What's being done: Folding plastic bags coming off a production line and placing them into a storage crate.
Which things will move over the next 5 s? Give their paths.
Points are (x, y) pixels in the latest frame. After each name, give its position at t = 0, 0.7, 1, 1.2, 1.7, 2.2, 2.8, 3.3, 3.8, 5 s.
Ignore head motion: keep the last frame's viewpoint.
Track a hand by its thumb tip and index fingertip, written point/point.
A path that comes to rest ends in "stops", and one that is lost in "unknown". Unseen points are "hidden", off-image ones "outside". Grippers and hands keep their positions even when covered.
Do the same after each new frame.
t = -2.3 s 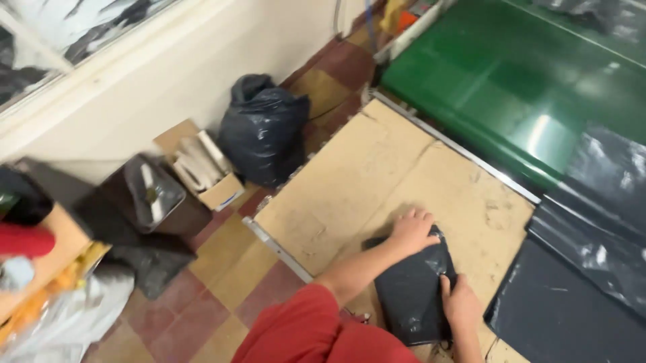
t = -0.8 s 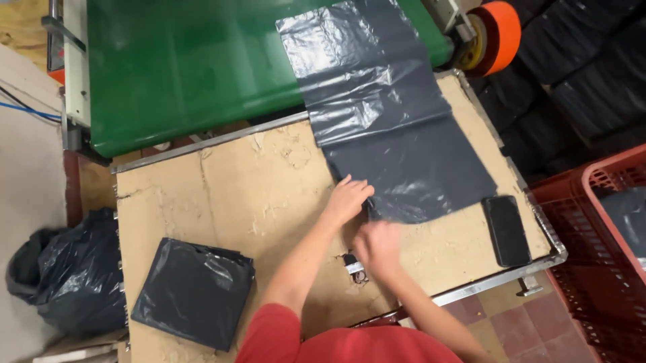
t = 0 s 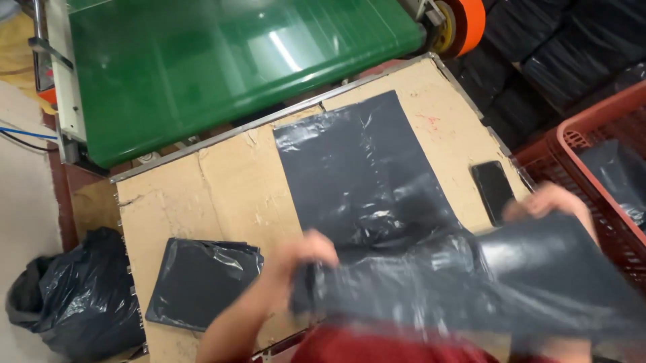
black plastic bag: (205, 283) (205, 283) (205, 283) (205, 283) (205, 283) (205, 283) (205, 283) (205, 283) (205, 283) (216, 299)
black plastic bag: (404, 237) (360, 186) (357, 179) (354, 179) (378, 208) (382, 220) (400, 231) (416, 223) (357, 244) (209, 300)
left hand: (325, 256)/(328, 255) (290, 153)/(281, 158) (332, 165)/(319, 155) (372, 184)/(366, 166) (281, 186)/(310, 187) (341, 275)/(329, 270) (370, 200)/(374, 228) (381, 198)/(365, 189) (310, 273)/(295, 267) (200, 270)/(185, 259)
right hand: (545, 227)/(526, 210) (399, 138)/(411, 134) (387, 124)/(406, 114) (379, 111)/(390, 104) (442, 210)/(438, 204) (426, 263)/(419, 232) (401, 273)/(401, 287) (429, 251)/(423, 251) (364, 242)/(369, 225) (239, 278)/(244, 229)

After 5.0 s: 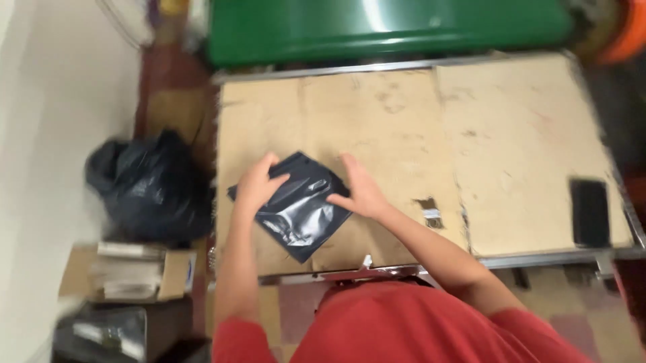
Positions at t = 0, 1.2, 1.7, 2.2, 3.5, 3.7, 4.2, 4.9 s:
black plastic bag: (295, 210) outside hidden hidden hidden hidden hidden hidden
black plastic bag: (298, 205) outside hidden hidden hidden hidden hidden hidden
left hand: (289, 179)/(278, 165) (513, 231)/(512, 223) (520, 236)/(517, 230) (428, 240)/(427, 237) (306, 184)/(302, 189) (302, 178)/(301, 184) (326, 105)/(325, 108) (307, 60)/(317, 66)
right hand: (328, 197)/(344, 155) outside unknown

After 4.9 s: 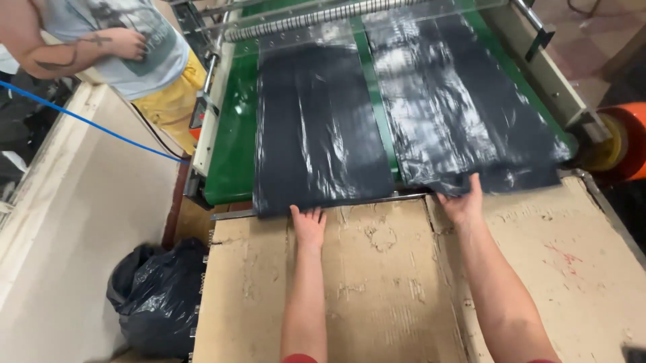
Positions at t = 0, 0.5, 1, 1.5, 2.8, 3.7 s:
black plastic bag: (318, 126) (300, 238) outside (324, 326) (314, 333) (323, 320)
black plastic bag: (454, 101) (488, 193) stops
left hand: (292, 202)/(306, 200) (295, 344)/(295, 323) outside outside outside (329, 346)/(320, 328)
right hand: (473, 170)/(459, 179) (407, 348)/(426, 315) outside (398, 351)/(423, 324) outside/(426, 346) (352, 237)/(359, 205)

